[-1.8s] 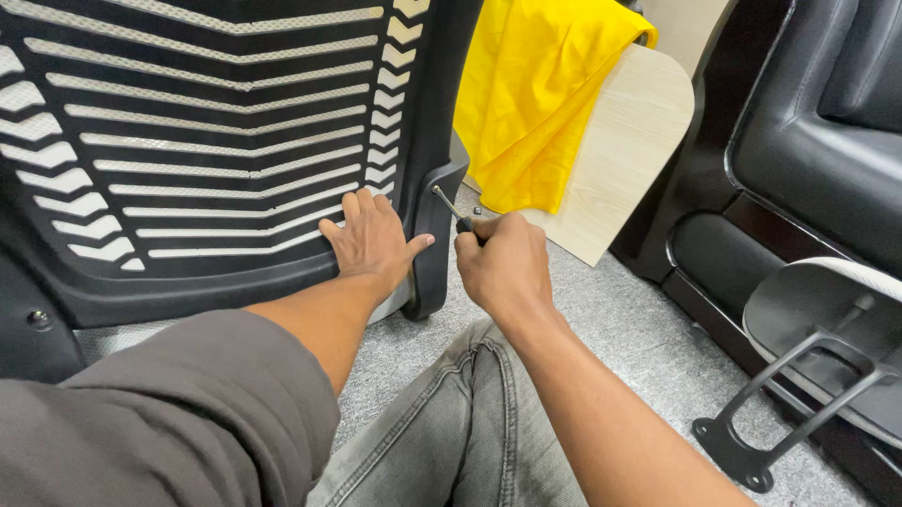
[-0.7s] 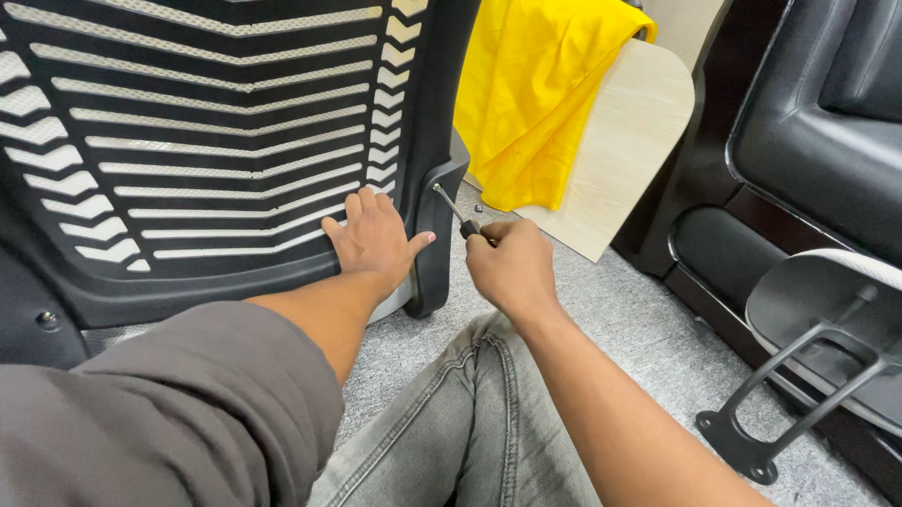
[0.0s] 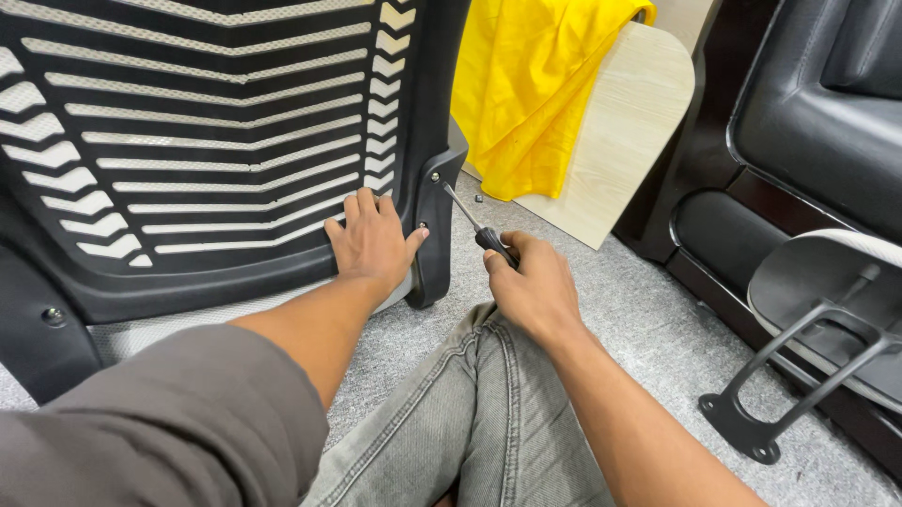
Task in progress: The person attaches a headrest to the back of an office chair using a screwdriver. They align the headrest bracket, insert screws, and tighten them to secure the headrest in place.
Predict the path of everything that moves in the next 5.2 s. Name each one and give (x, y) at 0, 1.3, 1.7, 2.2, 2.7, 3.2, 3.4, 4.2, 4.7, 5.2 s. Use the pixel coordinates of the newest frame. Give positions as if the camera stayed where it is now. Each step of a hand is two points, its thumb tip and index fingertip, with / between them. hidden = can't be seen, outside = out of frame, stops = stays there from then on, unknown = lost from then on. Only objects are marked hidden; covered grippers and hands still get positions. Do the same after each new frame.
black-handled screwdriver: (485, 235) (675, 308) (799, 365) (833, 392) (816, 385) (781, 363) (770, 327) (715, 383) (680, 410) (720, 384)
black and gray headrest with bracket: (843, 320) (843, 320) (843, 320) (849, 326) (817, 328) (723, 309) (694, 272) (630, 219) (598, 234) (579, 232)
metal screw: hidden hidden (669, 432) (669, 432) (669, 432) (669, 432) (669, 432) (669, 432) (669, 402) (668, 373)
left hand: (425, 234)/(383, 209) (560, 272)/(555, 260) (626, 285)/(613, 272) (643, 315)/(625, 309) (639, 323)/(626, 312) (636, 376)/(628, 311) (632, 370)/(636, 318) (624, 316)/(629, 300) (630, 316)/(630, 299) (628, 307)/(620, 289)
right hand: (489, 254)/(503, 238) (654, 317)/(667, 332) (752, 365)/(784, 371) (789, 387)/(804, 400) (779, 382)/(787, 397) (733, 352)/(738, 342) (715, 323)/(712, 312) (675, 390)/(671, 392) (640, 422)/(653, 430) (668, 377)/(663, 371)

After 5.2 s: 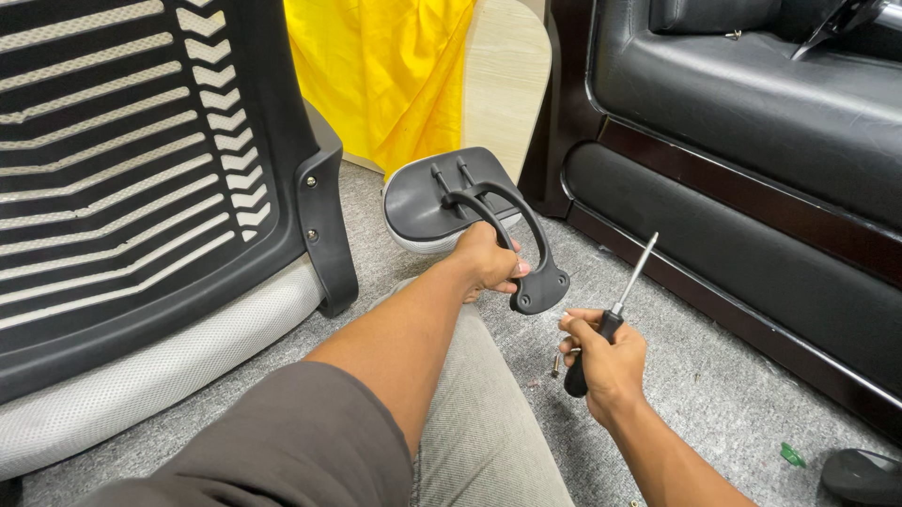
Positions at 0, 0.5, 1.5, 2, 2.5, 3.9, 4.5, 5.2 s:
black-handled screwdriver: (613, 317) (581, 299) (589, 276) (581, 245) (550, 190) (423, 31) outside outside
black and gray headrest with bracket: (469, 204) (479, 196) (481, 197) (508, 182) (427, 135) outside hidden hidden
metal screw: (564, 318) (525, 302) (520, 308) (518, 312) (492, 289) hidden hidden hidden
left hand: (524, 266)/(516, 251) (524, 269)/(519, 254) (527, 270)/(524, 257) (530, 278)/(529, 259) (495, 253)/(464, 251) (219, 187)/(205, 130) outside outside
right hand: (570, 321)/(567, 317) (541, 306)/(535, 304) (548, 283)/(560, 275) (548, 252)/(555, 265) (509, 205)/(515, 208) (325, 28)/(335, 40) outside outside

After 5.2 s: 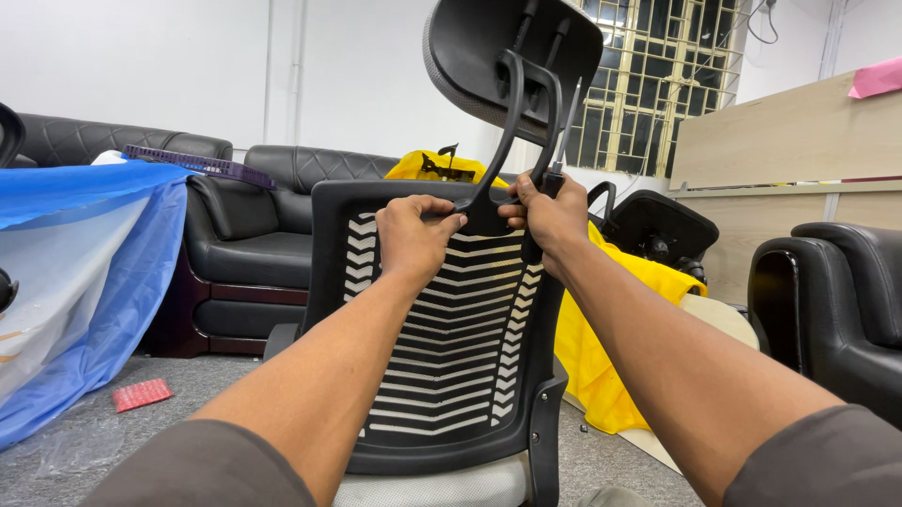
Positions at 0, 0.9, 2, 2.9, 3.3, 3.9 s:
black-handled screwdriver: (554, 175) (544, 170) (534, 176) (500, 246) (496, 236) (495, 207)
black and gray headrest with bracket: (524, 85) (519, 106) (459, 96) (468, 94) (467, 81) (474, 81)
left hand: (462, 215)/(451, 206) (457, 213)/(442, 167) (458, 218)/(472, 178) (448, 220)/(467, 179) stops
right hand: (523, 177)/(516, 186) (514, 173)/(511, 180) (509, 172)/(514, 197) (509, 272)/(510, 244) (510, 262)/(507, 236) (509, 217)/(524, 193)

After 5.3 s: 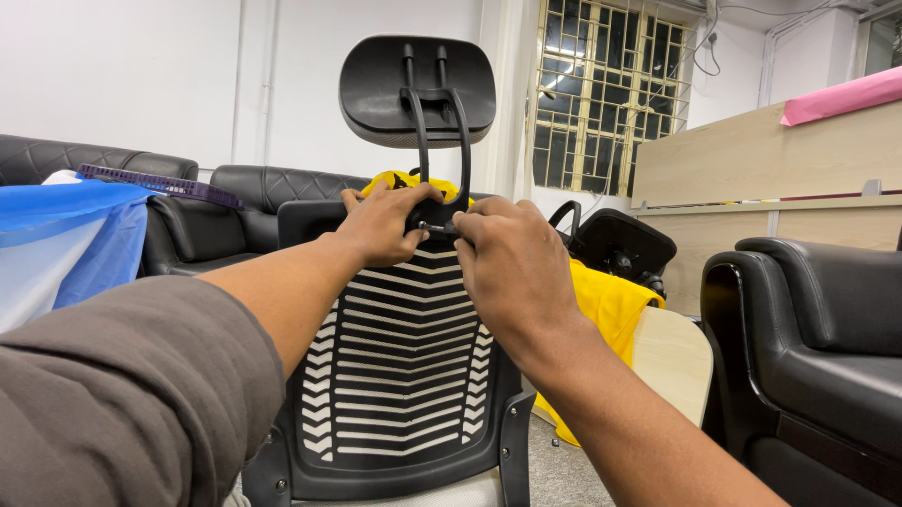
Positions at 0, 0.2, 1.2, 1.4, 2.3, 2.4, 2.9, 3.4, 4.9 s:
right hand: (460, 241)/(458, 219) (455, 251)/(451, 228) (456, 245)/(482, 238) (458, 254)/(469, 225) (463, 255)/(470, 237) (463, 254)/(467, 236) (459, 225)/(461, 210) (476, 239)/(491, 212) (449, 220)/(472, 223)

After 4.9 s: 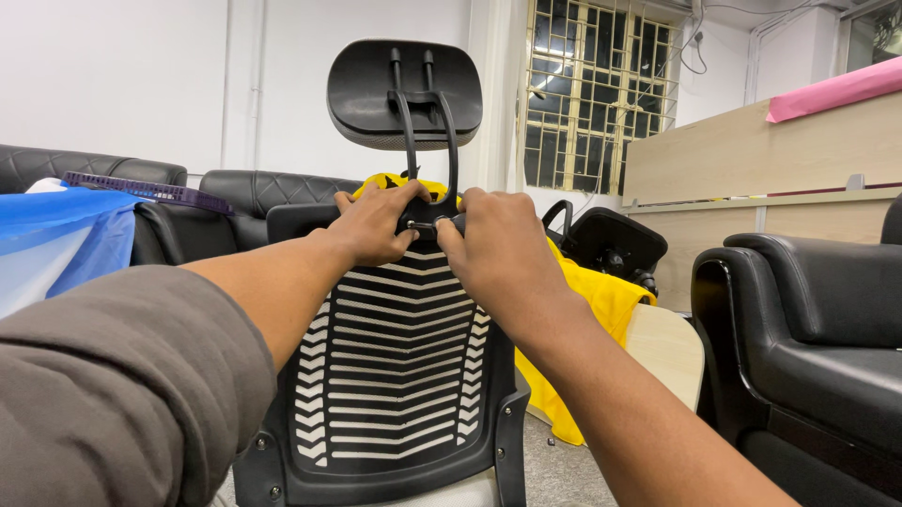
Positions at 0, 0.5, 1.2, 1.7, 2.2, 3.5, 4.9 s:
right hand: (442, 221)/(464, 223) (453, 240)/(465, 218) (451, 212)/(482, 213) (448, 215)/(475, 216) (444, 240)/(447, 221) (441, 238)/(458, 218) (443, 237)/(456, 206)

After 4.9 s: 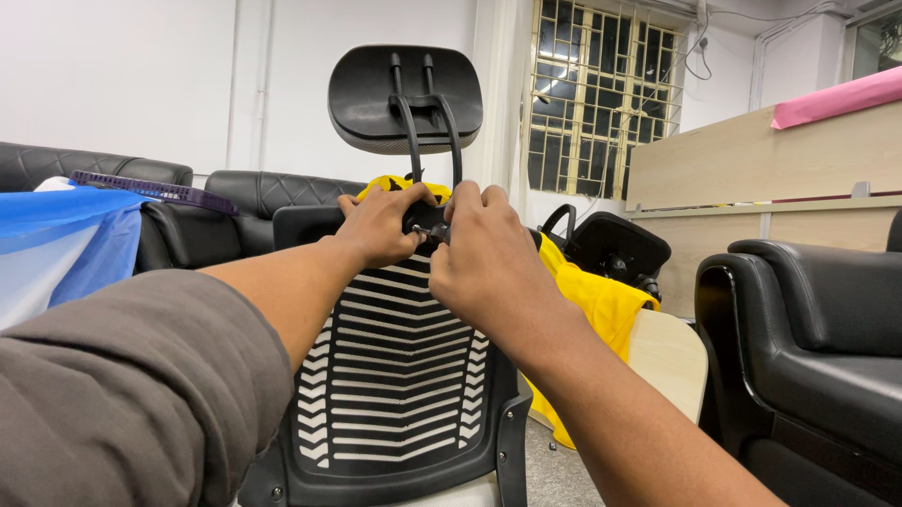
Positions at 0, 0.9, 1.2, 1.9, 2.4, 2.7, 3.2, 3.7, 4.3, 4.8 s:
right hand: (447, 239)/(460, 209) (441, 230)/(470, 212) (445, 224)/(475, 233) (459, 264)/(458, 233) (463, 266)/(460, 239) (461, 258)/(443, 234) (449, 229)/(474, 197) (457, 245)/(477, 221) (461, 252)/(466, 229) (453, 254)/(448, 229)

